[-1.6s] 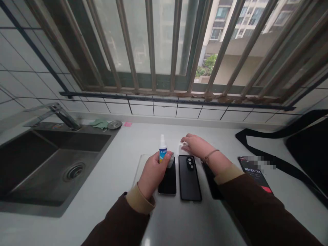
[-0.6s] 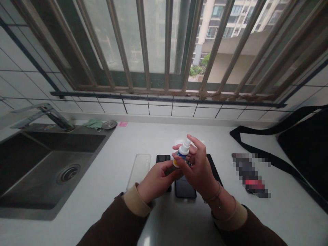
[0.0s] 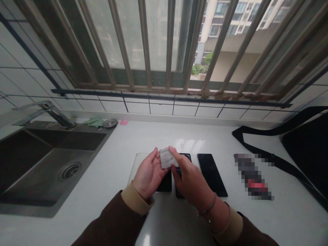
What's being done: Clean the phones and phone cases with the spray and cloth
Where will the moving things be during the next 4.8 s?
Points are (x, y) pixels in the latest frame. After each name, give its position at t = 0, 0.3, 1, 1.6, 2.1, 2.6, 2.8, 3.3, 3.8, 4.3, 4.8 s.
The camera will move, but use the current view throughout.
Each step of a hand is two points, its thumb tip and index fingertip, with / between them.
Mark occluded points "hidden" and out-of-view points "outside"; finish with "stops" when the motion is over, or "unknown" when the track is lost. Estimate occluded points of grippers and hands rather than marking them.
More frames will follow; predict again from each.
small white spray bottle with blue label: (178, 169) (178, 168) (178, 166) (182, 140) (168, 139) stops
small grey cloth: (167, 158) (167, 156) (163, 154) (162, 158) (163, 159) (166, 161) (173, 162) (186, 158) (177, 179) (194, 151) (180, 153)
clear phone case: (137, 167) (137, 167) (137, 167) (137, 167) (137, 167) (137, 167) (137, 167) (142, 172) (172, 165) (170, 165) (179, 182)
left hand: (160, 148)/(170, 148) (151, 145)/(168, 146) (147, 145)/(164, 145) (162, 150)/(165, 150) (162, 150)/(165, 151) (164, 150)/(168, 149) (169, 153)/(174, 150) (134, 164)/(131, 169) (167, 153)/(168, 154) (162, 151)/(166, 157) (173, 158)/(188, 157)
right hand: (175, 167)/(169, 148) (175, 168)/(169, 152) (176, 166)/(171, 153) (176, 143)/(176, 138) (164, 144)/(165, 138) (173, 155)/(170, 156) (178, 156)/(175, 159) (190, 150)/(188, 153) (181, 167)/(177, 173) (201, 146)/(197, 147) (179, 165)/(173, 161)

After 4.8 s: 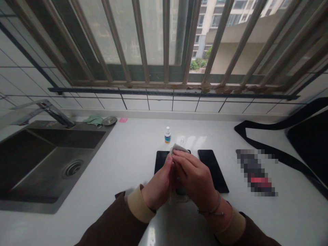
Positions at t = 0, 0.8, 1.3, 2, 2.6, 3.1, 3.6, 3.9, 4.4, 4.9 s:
small grey cloth: (178, 150) (166, 176) (171, 152) (193, 145) (164, 169) (167, 176) (175, 164) (174, 163) (169, 167) (164, 172)
clear phone case: (177, 179) (162, 163) (169, 165) (170, 166) (151, 159) (163, 162) (172, 175) (172, 177) (165, 187) (161, 203)
left hand: (171, 154)/(187, 154) (153, 144)/(162, 139) (160, 148)/(170, 143) (164, 148)/(177, 151) (140, 148)/(156, 145) (153, 147)/(160, 143) (154, 148)/(174, 150) (155, 149)/(176, 152) (169, 156)/(181, 164) (166, 153)/(181, 168)
right hand: (177, 161)/(171, 157) (171, 170)/(168, 174) (173, 166)/(165, 165) (197, 147)/(194, 144) (168, 177)/(160, 180) (171, 165)/(168, 170) (181, 154)/(177, 157) (182, 155)/(177, 156) (177, 171)/(171, 167) (171, 180)/(166, 179)

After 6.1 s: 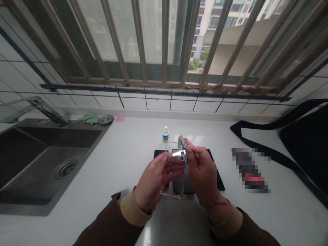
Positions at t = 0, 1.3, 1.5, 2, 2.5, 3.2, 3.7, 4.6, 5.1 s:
small grey cloth: (182, 143) (169, 163) (168, 162) (177, 157) (176, 151) (162, 164) (167, 159) (173, 152) (160, 167)
clear phone case: (175, 169) (157, 153) (162, 155) (155, 154) (172, 182) (153, 150) (163, 173) (169, 187) (151, 159)
left hand: (168, 152)/(176, 156) (162, 161)/(149, 133) (171, 164)/(154, 137) (155, 145)/(153, 139) (182, 166)/(180, 172) (151, 145)/(151, 145) (152, 145)/(168, 145) (164, 151)/(182, 154) (138, 143)/(151, 138)
right hand: (188, 152)/(186, 149) (172, 155)/(167, 157) (172, 156)/(168, 158) (184, 150)/(179, 151) (185, 158)/(176, 152) (173, 176)/(163, 174) unknown

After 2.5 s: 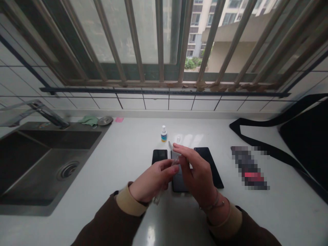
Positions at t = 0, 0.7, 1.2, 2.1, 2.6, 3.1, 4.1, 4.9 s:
small grey cloth: (173, 150) (159, 163) (164, 158) (170, 151) (158, 166) (168, 157) (161, 173) (152, 228)
clear phone case: (165, 180) (146, 149) (154, 172) (162, 185) (146, 159) (156, 186) (130, 159) (136, 160)
left hand: (179, 164)/(177, 171) (149, 145)/(149, 145) (149, 144)/(165, 145) (161, 151)/(179, 153) (136, 143)/(149, 138) (162, 149)/(179, 160) (150, 150)/(138, 140) (147, 153)/(136, 152)
right hand: (182, 157)/(172, 151) (170, 174)/(159, 173) unknown

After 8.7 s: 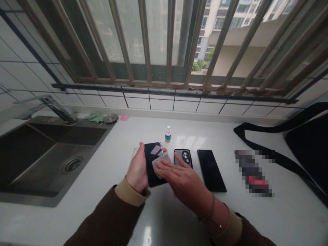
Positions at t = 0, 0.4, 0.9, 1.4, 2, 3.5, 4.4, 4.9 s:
small grey cloth: (161, 165) (163, 159) (159, 164) (165, 161) (171, 158) (164, 180) (172, 152) (157, 173)
black smartphone with silver edge: (155, 165) (160, 171) (150, 159) (162, 192) (160, 169) (150, 156) (167, 182) (157, 156)
left hand: (145, 145)/(162, 146) (154, 146)/(169, 149) (136, 143)/(153, 141) (168, 151)/(184, 161) (155, 145)/(167, 149) (159, 160)/(137, 132) (171, 150)/(179, 164) (152, 144)/(163, 153)
right hand: (167, 175)/(155, 174) (172, 170)/(159, 165) (170, 174)/(156, 170) (175, 165)/(164, 157) (175, 162)/(167, 154) (163, 168)/(160, 174) (180, 160)/(171, 153) (166, 189)/(153, 189)

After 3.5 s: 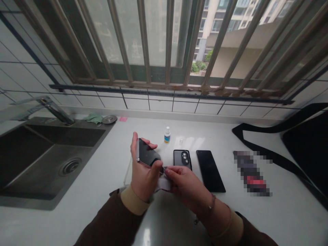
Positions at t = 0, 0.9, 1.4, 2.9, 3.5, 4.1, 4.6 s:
small grey cloth: (163, 181) (171, 153) (156, 174) (168, 173) (169, 174) (165, 174) (166, 169)
black smartphone with silver edge: (150, 157) (166, 182) (156, 157) hidden (160, 165) stops
left hand: (159, 161)/(136, 133) (170, 151)/(178, 164) (152, 145)/(162, 154) unknown
right hand: (163, 169)/(160, 174) (180, 160)/(170, 154) (166, 190)/(152, 190) (170, 168)/(168, 174) (168, 168)/(166, 174) (165, 170)/(162, 176) (169, 167)/(164, 173)

